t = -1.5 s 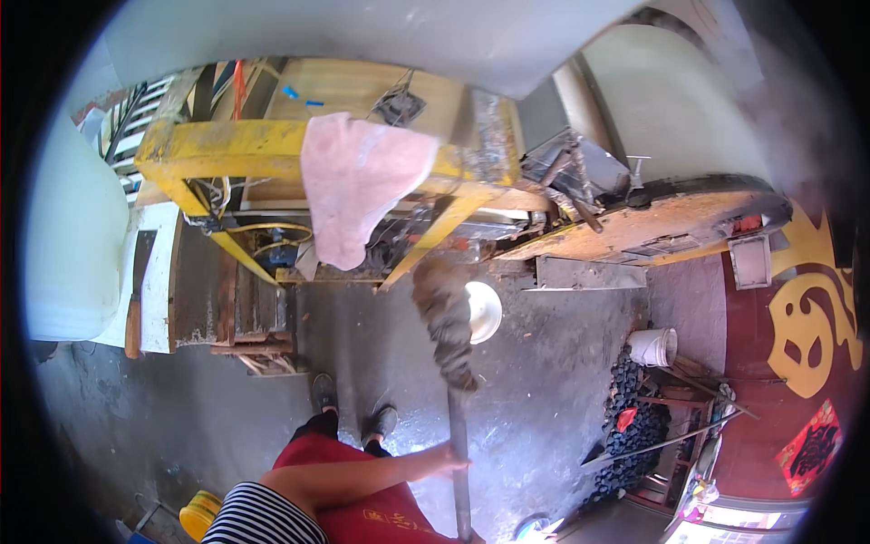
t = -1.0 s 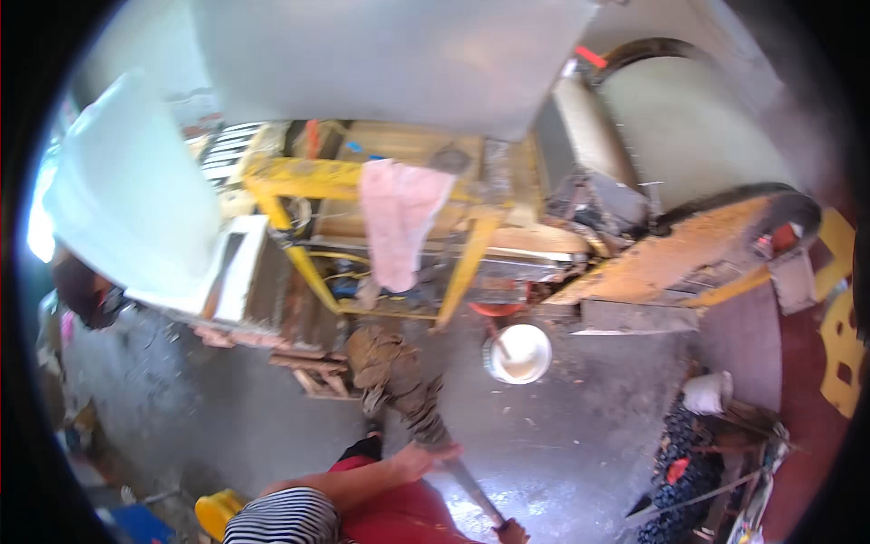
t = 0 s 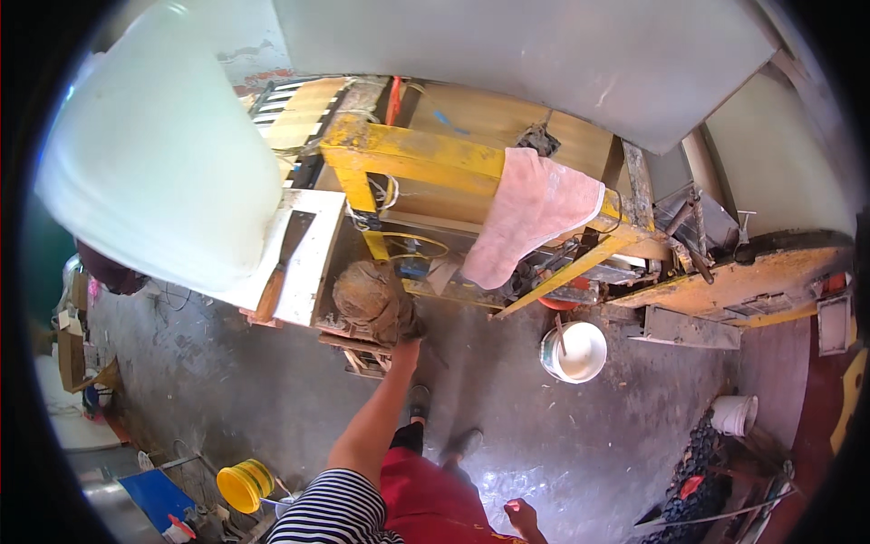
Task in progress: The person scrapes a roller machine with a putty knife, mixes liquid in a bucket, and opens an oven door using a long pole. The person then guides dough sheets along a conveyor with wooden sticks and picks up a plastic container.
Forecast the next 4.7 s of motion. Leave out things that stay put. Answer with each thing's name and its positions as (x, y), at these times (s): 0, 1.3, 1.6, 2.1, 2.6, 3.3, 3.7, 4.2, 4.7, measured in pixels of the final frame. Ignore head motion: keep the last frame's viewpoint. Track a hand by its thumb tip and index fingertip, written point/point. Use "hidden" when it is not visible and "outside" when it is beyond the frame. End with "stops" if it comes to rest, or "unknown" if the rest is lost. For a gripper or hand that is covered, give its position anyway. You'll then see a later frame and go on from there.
wooden stick with cloth-wrapped head: (391, 317) (382, 303) (389, 306) (478, 401) (586, 418) (639, 267) (647, 240) (651, 230) (633, 211)
left hand: (419, 332)/(407, 319) (408, 311)/(393, 307) (417, 317)/(401, 308) (537, 451)/(536, 442) (592, 449)/(582, 449) (488, 231)/(486, 229) (552, 246)/(575, 238) (541, 235)/(549, 229) (550, 245)/(554, 230)
right hand: (505, 507)/(510, 506) (494, 508)/(498, 505) (501, 501)/(504, 499) (517, 480)/(547, 454) (516, 538)/(537, 534) (621, 332)/(624, 329) (643, 253)/(637, 247) (664, 201)/(657, 198) (664, 188)/(658, 181)

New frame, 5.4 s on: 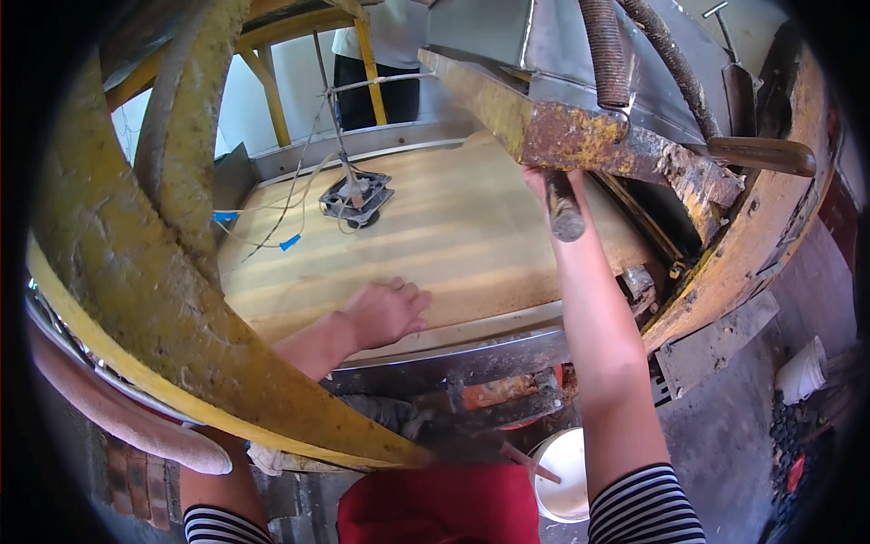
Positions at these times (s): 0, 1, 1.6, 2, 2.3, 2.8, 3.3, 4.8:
wooden stick with cloth-wrapped head: (560, 201) (550, 209) (553, 206) (525, 206) (514, 212) (520, 201) (511, 202) (505, 185)
left hand: (422, 333)/(419, 301) (395, 301)/(398, 296) (395, 300)/(399, 295) (385, 299)/(389, 294) (387, 299)/(391, 295) (409, 317)/(404, 301) (394, 312)/(401, 300) (390, 301)/(394, 297)
right hand: (571, 125)/(555, 123) (555, 138)/(539, 137) (551, 149)/(541, 143) (533, 154)/(521, 150) (524, 161)/(516, 156) (531, 146)/(519, 150) (517, 156)/(513, 157) (539, 118)/(522, 113)

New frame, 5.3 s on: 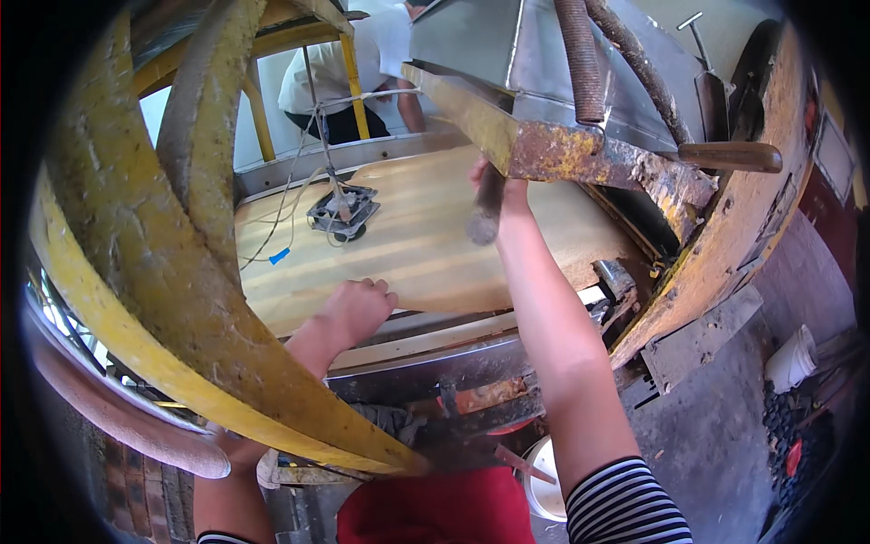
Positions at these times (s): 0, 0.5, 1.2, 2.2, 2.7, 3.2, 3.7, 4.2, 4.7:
wooden stick with cloth-wrapped head: (488, 201) (516, 208) (473, 198) (517, 237) (541, 234) (739, 110) hidden hidden hidden
left hand: (375, 311)/(379, 305) (379, 309)/(383, 304) (407, 333)/(392, 310) (414, 322)/(395, 305) (402, 315)/(393, 300) (281, 415)/(265, 392) outside unknown
right hand: (513, 142)/(500, 139) (526, 145)/(513, 144) (506, 139)/(493, 139) (522, 170)/(514, 178) (526, 246)/(524, 250) (561, 519)/(561, 476) unknown

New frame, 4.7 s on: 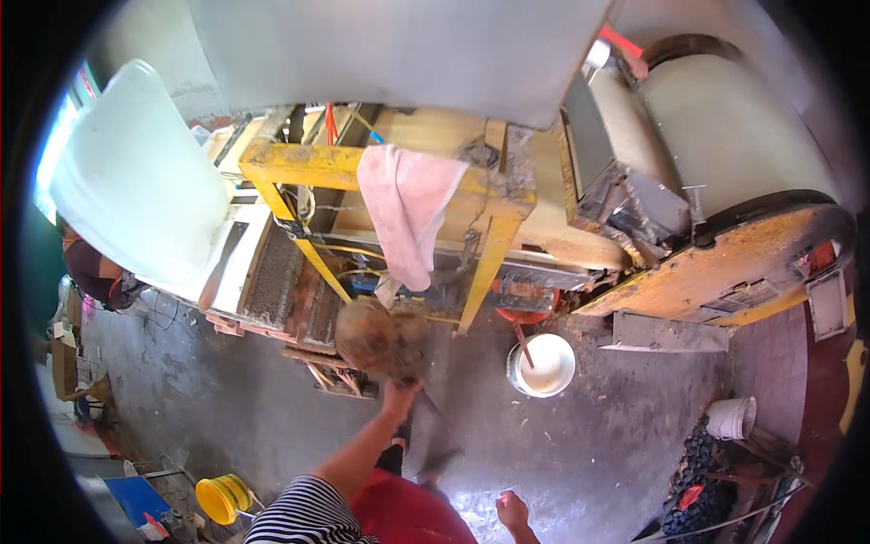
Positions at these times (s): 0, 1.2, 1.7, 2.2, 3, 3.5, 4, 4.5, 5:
wooden stick with cloth-wrapped head: (397, 356) (338, 318) (347, 307) stops
long-handled shovel: (734, 520) (734, 520) (734, 520) (734, 520) (734, 520) (734, 520) (734, 520) (734, 520) (747, 504)
left hand: (422, 381)/(416, 377) (368, 329)/(350, 323) (344, 344)/(330, 335) (291, 252)/(278, 226) (412, 316)/(402, 285) (577, 458)/(590, 440) (643, 472)/(642, 454) (690, 484)/(692, 471) (679, 532)/(674, 524)
right hand: (498, 500)/(504, 495) (484, 499)/(490, 496) (479, 491)/(485, 489) (489, 470)/(495, 469) (513, 518)/(514, 515) outside outside outside (709, 515)/(711, 511)

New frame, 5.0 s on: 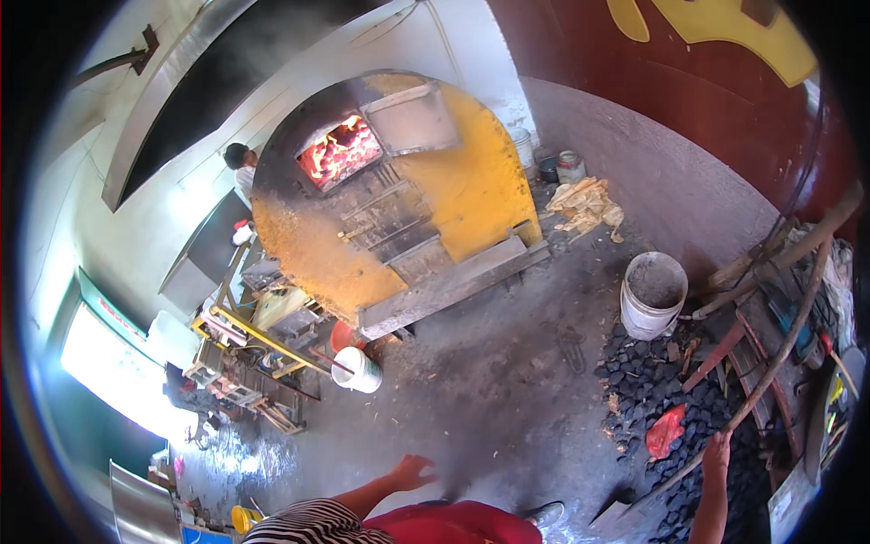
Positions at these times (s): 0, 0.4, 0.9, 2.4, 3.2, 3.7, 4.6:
long-handled shovel: (754, 394) (762, 404) (622, 487) (533, 322) (414, 320) (410, 278) (720, 431)
metal oven door: (411, 120) (411, 120) (411, 120) (360, 149) (312, 166) (316, 161) (339, 157)
left hand: (437, 478)/(433, 467) (452, 485)/(449, 476) (559, 506)/(561, 495) (573, 350)/(566, 353) (428, 329)/(425, 333) (407, 283)/(406, 286) (586, 414)/(594, 419)
right hand: (705, 450)/(709, 441) (723, 431)/(728, 421) (746, 475)/(751, 470) outside (562, 538)/(582, 532) (540, 501)/(550, 493) unknown

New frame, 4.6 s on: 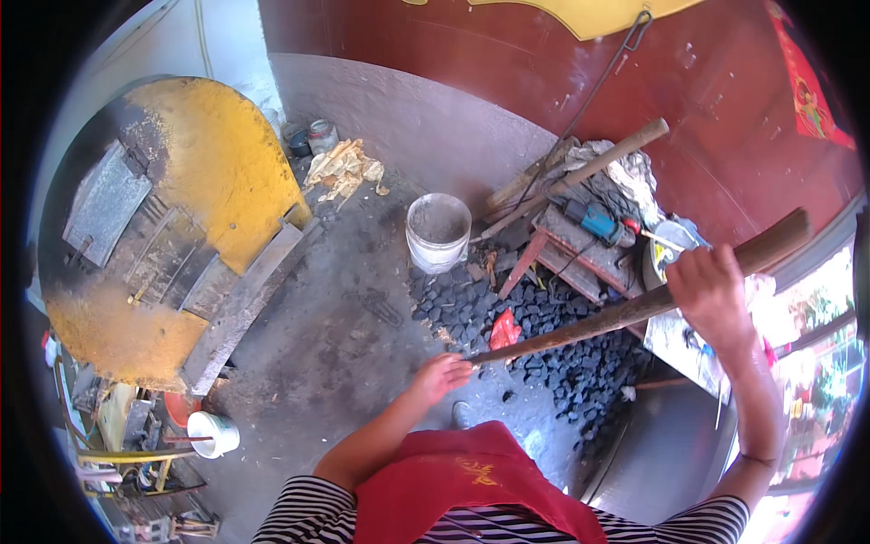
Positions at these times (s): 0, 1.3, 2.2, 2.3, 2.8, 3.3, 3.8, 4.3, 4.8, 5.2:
long-handled shovel: (598, 324) (453, 423) (453, 423) (453, 423) (453, 423) (453, 423) (453, 423) hidden hidden hidden
wooden-handled putty knife: hidden hidden hidden hidden (125, 370) (125, 370) (121, 370) (90, 333) hidden hidden
left hand: (447, 356)/(455, 357) (331, 497)/(335, 494) outside outside outside (185, 539)/(187, 539) (165, 509)/(167, 509) (163, 505)/(165, 505) (194, 539)/(197, 539) (177, 524)/(179, 523)
right hand: (687, 284)/(689, 284) (526, 345)/(521, 335) (226, 469)/(223, 461) (205, 466)/(203, 459) (119, 437)/(114, 431) (109, 404)/(106, 400) (103, 394)/(97, 389) (70, 354)/(70, 353) (106, 334)/(110, 332) (114, 335)/(117, 334)

